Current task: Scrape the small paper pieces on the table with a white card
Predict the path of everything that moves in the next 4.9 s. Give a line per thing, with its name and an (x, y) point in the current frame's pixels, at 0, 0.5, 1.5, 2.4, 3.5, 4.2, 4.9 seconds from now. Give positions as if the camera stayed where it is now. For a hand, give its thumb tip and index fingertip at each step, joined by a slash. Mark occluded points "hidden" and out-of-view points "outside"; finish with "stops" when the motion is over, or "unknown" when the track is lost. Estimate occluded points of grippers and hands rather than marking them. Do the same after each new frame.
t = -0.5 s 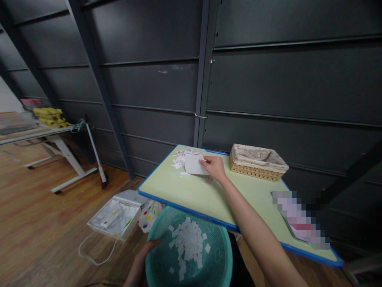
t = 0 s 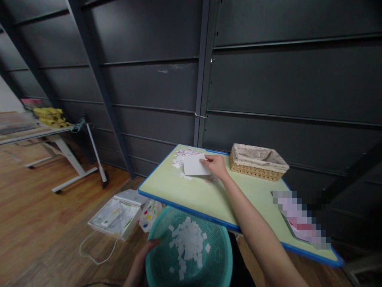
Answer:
white card: (196, 165) (197, 167) (199, 173) (193, 175) (201, 172) (194, 175) (201, 170)
right hand: (201, 160)/(201, 162) (203, 161)/(203, 164) (204, 167)/(206, 169) (199, 169)/(201, 171) (205, 166)/(207, 168) (200, 168)/(200, 170) (206, 165)/(209, 168)

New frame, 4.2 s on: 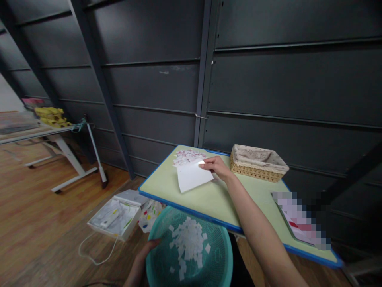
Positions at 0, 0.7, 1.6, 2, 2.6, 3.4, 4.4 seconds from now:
white card: (194, 175) (202, 171) (200, 174) (200, 180) (200, 180) (195, 173) (202, 162)
right hand: (200, 168)/(200, 170) (206, 165)/(209, 169) (204, 167)/(206, 169) (204, 170)/(209, 172) (204, 171)/(209, 173) (201, 167)/(201, 168) (209, 160)/(213, 162)

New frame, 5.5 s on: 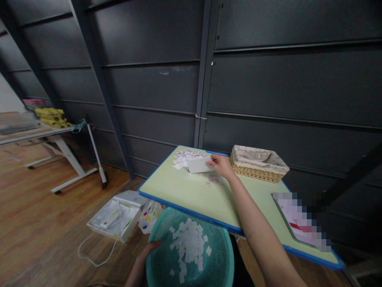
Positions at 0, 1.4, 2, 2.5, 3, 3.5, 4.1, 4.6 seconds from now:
white card: (201, 165) (195, 187) (192, 163) (186, 166) (189, 163) (187, 164) (195, 168) (196, 179)
right hand: (208, 162)/(210, 165) (199, 178)/(210, 174) (201, 161)/(203, 163) (193, 165)/(190, 165) (194, 164)/(193, 164) (194, 164)/(192, 165) (202, 163)/(205, 169) (201, 170)/(210, 172)

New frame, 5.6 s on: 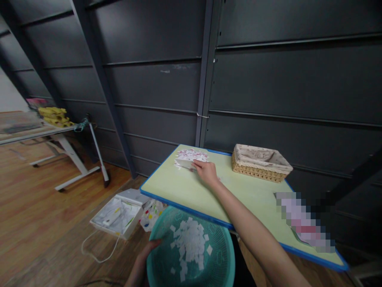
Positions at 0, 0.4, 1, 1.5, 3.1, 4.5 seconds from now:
white card: (187, 164) (189, 161) (190, 161) (192, 161) (198, 165) (192, 166)
right hand: (194, 164)/(191, 162) (196, 162)/(195, 160) (196, 161)/(195, 160) (198, 160)/(197, 161) (205, 159)/(204, 162) (200, 162)/(201, 168)

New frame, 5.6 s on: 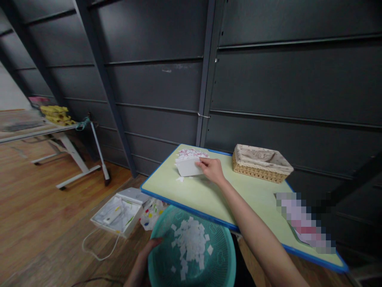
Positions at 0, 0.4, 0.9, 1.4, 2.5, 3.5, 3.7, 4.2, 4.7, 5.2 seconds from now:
white card: (190, 167) (188, 167) (194, 172) (195, 177) (194, 170) (203, 167) (200, 167) stops
teal plastic basin: (192, 251) (192, 251) (190, 250) (186, 248) stops
left hand: (164, 237)/(169, 238) (165, 237)/(168, 238) (163, 237)/(166, 237) (160, 237)/(164, 238) (159, 237)/(163, 233) (158, 237)/(161, 236) stops
right hand: (198, 163)/(201, 170) (197, 163)/(199, 170) (200, 165)/(206, 169) (200, 170)/(210, 171) (203, 171)/(211, 167) (209, 164)/(215, 162) (206, 166)/(211, 164) stops

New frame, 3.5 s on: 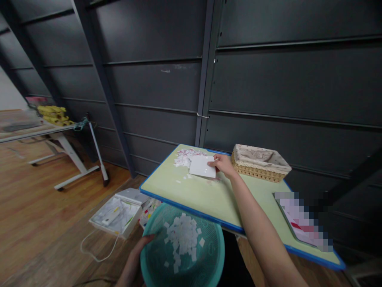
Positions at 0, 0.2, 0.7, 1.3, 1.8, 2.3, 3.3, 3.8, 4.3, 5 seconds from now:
white card: (202, 167) (199, 167) (199, 169) (199, 170) (198, 170) (198, 169) (199, 174) (199, 170) (204, 168) (193, 170)
right hand: (208, 164)/(214, 162) (205, 166)/(210, 164) (204, 167)/(209, 165) (204, 168)/(209, 166) (204, 168)/(210, 165) (204, 167)/(209, 165) (204, 171)/(210, 169) (205, 169)/(212, 167) (209, 164)/(215, 164) (199, 168)/(206, 167)

